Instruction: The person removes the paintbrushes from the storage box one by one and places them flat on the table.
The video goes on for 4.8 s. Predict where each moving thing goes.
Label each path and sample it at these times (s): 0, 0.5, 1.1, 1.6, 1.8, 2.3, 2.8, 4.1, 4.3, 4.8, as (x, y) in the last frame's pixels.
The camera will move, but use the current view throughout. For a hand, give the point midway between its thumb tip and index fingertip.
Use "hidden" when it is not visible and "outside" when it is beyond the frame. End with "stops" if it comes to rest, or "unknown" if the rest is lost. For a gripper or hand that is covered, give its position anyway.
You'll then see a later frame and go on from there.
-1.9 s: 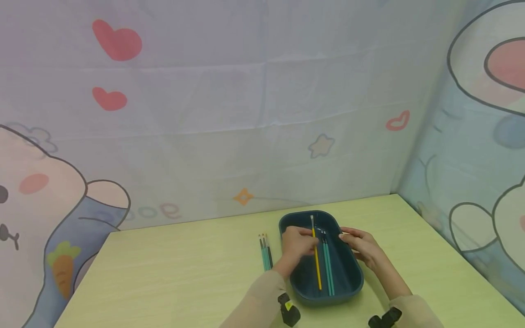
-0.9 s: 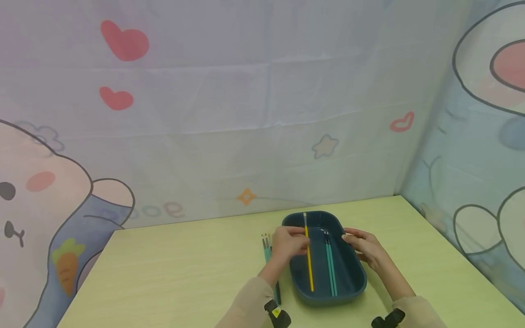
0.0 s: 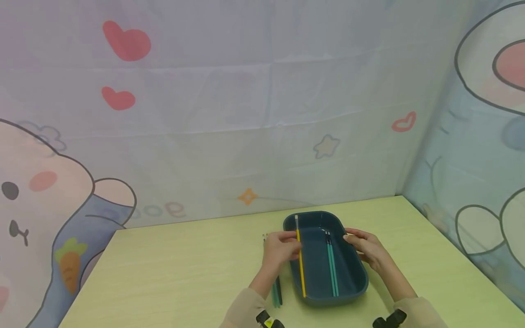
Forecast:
yellow paintbrush: (300, 256) (293, 261) (282, 266) (274, 270) (270, 270) (266, 273) (263, 273) (262, 273) (263, 273) (267, 281)
left hand: (294, 234) (289, 237) (282, 239) (274, 243) (271, 245) (265, 246) (263, 249) (259, 250) (260, 250) (261, 245)

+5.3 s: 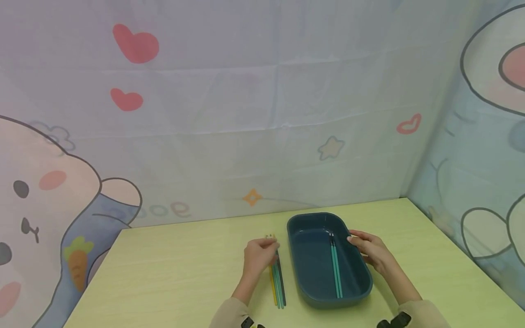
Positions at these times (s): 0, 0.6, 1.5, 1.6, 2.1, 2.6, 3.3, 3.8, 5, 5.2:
left hand: (275, 237) (283, 232) (292, 228) (293, 228) (300, 227) (310, 228) (324, 230) (325, 231) (328, 244) (329, 247)

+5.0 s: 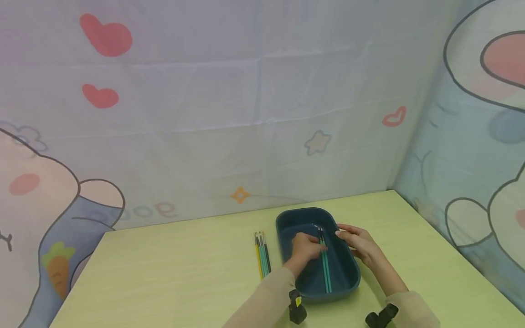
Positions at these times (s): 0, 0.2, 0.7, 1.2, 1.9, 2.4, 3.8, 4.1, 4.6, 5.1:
teal paintbrush: (323, 260) (323, 260) (324, 259) (321, 259) (320, 260) (320, 259) (320, 244) (318, 244) (312, 245) (301, 248)
left hand: (318, 240) (318, 242) (317, 245) (316, 247) (315, 247) (317, 239) (314, 223) (312, 223) (305, 224) (295, 227)

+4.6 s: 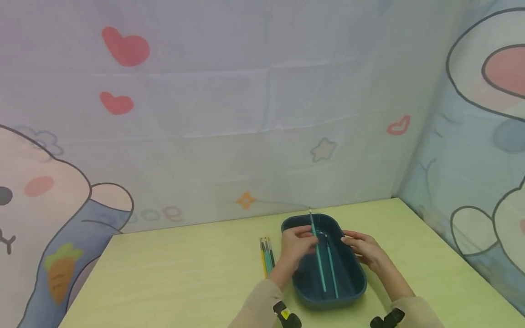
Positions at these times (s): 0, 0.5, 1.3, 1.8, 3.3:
teal paintbrush: (317, 251) (307, 253) (295, 259) (290, 261) (269, 269)
left hand: (310, 229) (300, 232) (289, 237) (284, 239) (263, 247)

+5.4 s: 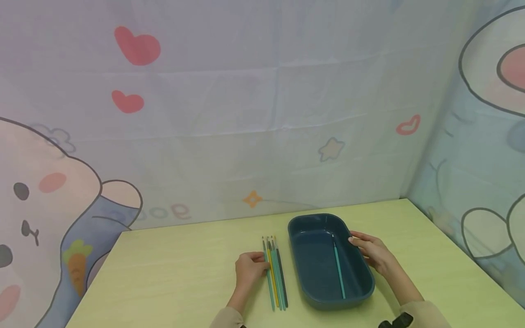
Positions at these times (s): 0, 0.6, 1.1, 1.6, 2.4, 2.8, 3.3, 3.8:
left hand: (265, 254) (265, 254) (265, 254) (263, 253) (266, 244) (272, 240) (283, 234) (294, 232)

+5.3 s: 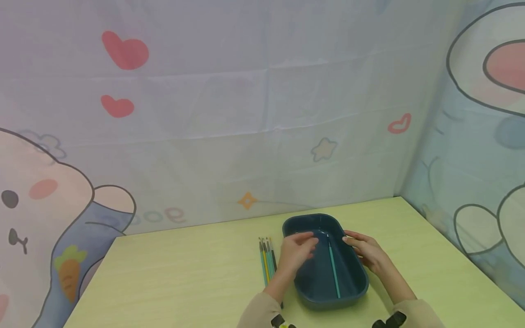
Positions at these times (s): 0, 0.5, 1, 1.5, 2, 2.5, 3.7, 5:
left hand: (311, 231) (315, 224) (320, 225) (323, 228) (326, 228) (325, 235) (326, 249) (324, 247)

